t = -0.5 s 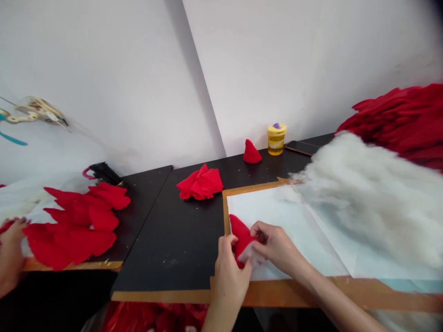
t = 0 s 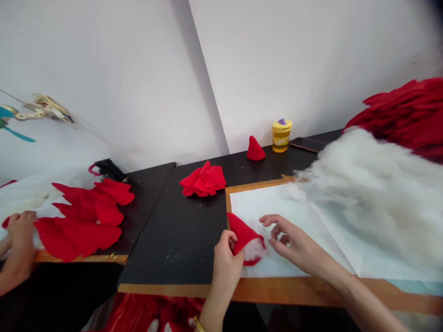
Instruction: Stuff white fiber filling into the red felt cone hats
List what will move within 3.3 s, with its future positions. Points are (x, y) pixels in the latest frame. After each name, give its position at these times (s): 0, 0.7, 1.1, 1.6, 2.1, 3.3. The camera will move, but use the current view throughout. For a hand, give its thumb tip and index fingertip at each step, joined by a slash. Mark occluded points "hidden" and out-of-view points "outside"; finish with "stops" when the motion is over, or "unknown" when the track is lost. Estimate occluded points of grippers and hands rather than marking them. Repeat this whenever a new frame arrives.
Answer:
left hand: (236, 252)/(237, 244) (238, 245)/(244, 238) (238, 253)/(244, 241) (247, 264)/(243, 247) (234, 256)/(243, 250) (241, 267)/(251, 254)
right hand: (273, 243)/(264, 229) (264, 244)/(260, 245) (263, 246)/(254, 241) (268, 252)/(261, 242) (265, 243)/(259, 243) (259, 241)/(258, 233)

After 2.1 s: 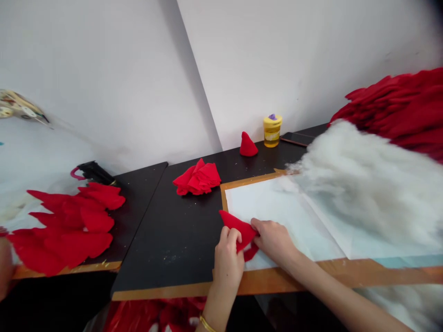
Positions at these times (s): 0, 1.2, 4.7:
red felt cone hat: (239, 231) (239, 232) (248, 236)
left hand: (232, 252)/(241, 245) (240, 262)/(250, 249) (239, 238)/(249, 234)
right hand: (262, 236)/(256, 236) (256, 235)/(255, 227) unknown

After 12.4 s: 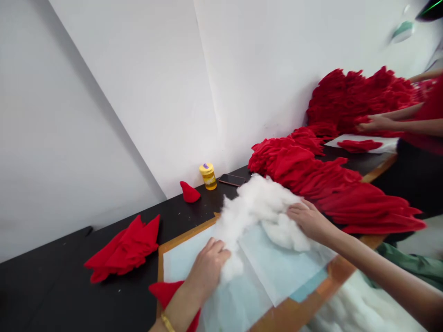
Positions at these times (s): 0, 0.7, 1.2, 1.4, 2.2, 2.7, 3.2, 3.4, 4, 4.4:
wad of white fiber filling: hidden hidden hidden hidden hidden (218, 255) (214, 255) (217, 255) (221, 242) (218, 247)
left hand: (226, 257)/(233, 269) (245, 320)/(260, 300) (220, 269)/(238, 259) (223, 255)/(225, 261) (228, 281)/(226, 263) (194, 263)/(201, 269) (186, 269)/(196, 275) (211, 273)/(208, 238) (214, 247)/(213, 244) (206, 254)/(216, 238)
right hand: (302, 220)/(286, 221) (238, 211)/(235, 215) (272, 294)/(245, 275) (277, 254)/(267, 244) (240, 247)/(223, 248) (240, 241)/(233, 234) (233, 234)/(230, 240) (232, 239)/(221, 234) (242, 214)/(240, 221) (230, 246)/(210, 231)

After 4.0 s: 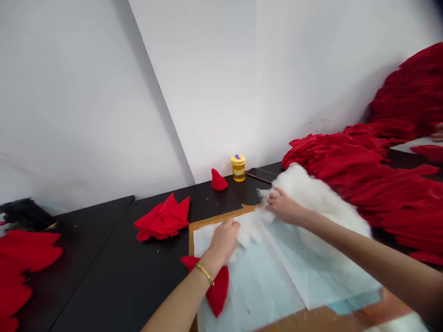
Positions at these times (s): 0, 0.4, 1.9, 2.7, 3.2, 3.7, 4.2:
red felt cone hat: (215, 285) (215, 285) (215, 285) (215, 285) (215, 285) (207, 279) (202, 280)
wad of white fiber filling: (248, 231) (246, 234) (230, 245) (235, 248) (235, 251) (249, 243) (235, 268)
left hand: (241, 234)/(240, 230) (234, 238)/(245, 225) (224, 251)/(226, 241) (238, 243)/(235, 238) (229, 252)/(231, 239) (209, 289)/(217, 290) (218, 270)/(224, 266)
right hand: (273, 208)/(269, 215) (259, 236)/(240, 218) (240, 244)/(234, 245) (244, 249)/(229, 231) (234, 257)/(234, 253) (249, 241)/(245, 232) (230, 275)/(224, 268)

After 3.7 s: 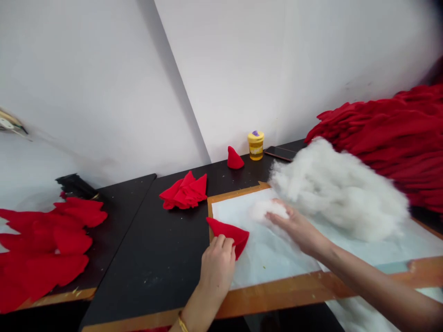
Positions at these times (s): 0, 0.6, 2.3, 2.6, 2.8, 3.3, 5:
red felt cone hat: (230, 235) (231, 227) (238, 256) (232, 256) (237, 266) (214, 240) (229, 246)
wad of white fiber filling: (267, 212) (253, 232) (252, 309) (247, 307) (246, 297) (242, 272) hidden
left hand: (228, 247)/(235, 249) (237, 233)/(242, 230) unknown
right hand: (267, 210)/(263, 203) (248, 237)/(242, 232) (237, 246)/(227, 251) unknown

